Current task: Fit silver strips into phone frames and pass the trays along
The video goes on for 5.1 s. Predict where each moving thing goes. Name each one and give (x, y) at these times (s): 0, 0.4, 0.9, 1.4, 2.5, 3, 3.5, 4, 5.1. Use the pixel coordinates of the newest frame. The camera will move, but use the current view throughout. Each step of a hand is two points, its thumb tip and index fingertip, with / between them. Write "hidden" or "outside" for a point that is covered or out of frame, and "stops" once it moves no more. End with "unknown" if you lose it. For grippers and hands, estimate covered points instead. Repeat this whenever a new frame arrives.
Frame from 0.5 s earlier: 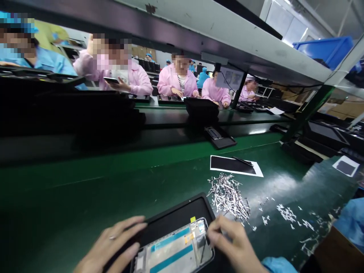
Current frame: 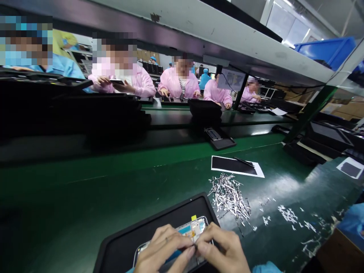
thin silver strip: (195, 244) (199, 255) (179, 235) (191, 236) (191, 236) (193, 233) (193, 230) (193, 232) (193, 233)
right hand: (199, 246)/(194, 256) (200, 250)/(201, 261) (274, 204)/(275, 209) (197, 233)/(193, 240) (200, 245)/(192, 238) (202, 246)/(194, 235) (201, 246)/(193, 236) (200, 251)/(194, 242) (200, 249)/(194, 246)

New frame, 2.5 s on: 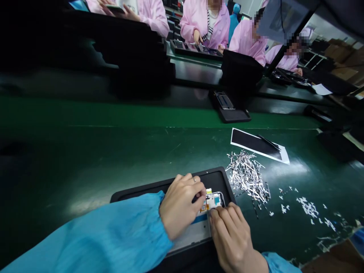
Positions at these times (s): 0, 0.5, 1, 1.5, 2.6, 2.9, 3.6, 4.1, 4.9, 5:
thin silver strip: (207, 212) (209, 209) (209, 206) (208, 207) (208, 208) (208, 207) (209, 204) hidden hidden hidden
left hand: (202, 193)/(202, 203) (208, 190)/(206, 200) (207, 190)/(206, 201) (207, 191)/(208, 201) (204, 193)/(209, 199) (209, 196)/(210, 198) (205, 196)/(208, 196) (202, 192)/(205, 200) (196, 193)/(199, 202) (196, 193)/(199, 201)

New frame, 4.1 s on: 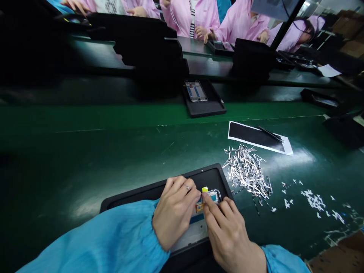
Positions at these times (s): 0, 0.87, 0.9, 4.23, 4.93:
left hand: (196, 193)/(200, 201) (189, 195)/(194, 203) (189, 194)/(194, 202) (59, 141)/(76, 137) unknown

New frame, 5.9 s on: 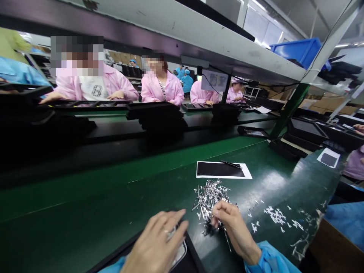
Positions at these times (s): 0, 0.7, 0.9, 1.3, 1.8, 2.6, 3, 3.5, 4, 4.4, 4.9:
thin silver strip: (213, 219) (210, 221) (210, 223) (210, 225) (202, 228) (154, 234) (159, 238) stops
right hand: (213, 211)/(214, 216) (214, 216)/(212, 222) (213, 220)/(212, 227) (214, 222)/(213, 231) (232, 205)/(231, 213) (186, 247)/(174, 246) (170, 256)/(161, 249) (169, 253)/(161, 246) (169, 254)/(163, 251) stops

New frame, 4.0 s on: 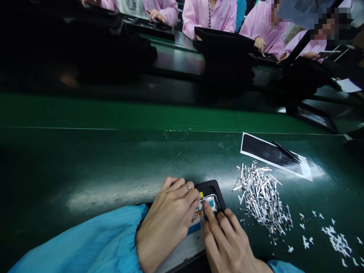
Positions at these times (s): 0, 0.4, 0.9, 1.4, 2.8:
left hand: (196, 195)/(200, 205) (195, 197)/(200, 206) (191, 202)/(201, 206) (190, 205)/(199, 209) (184, 200)/(186, 204)

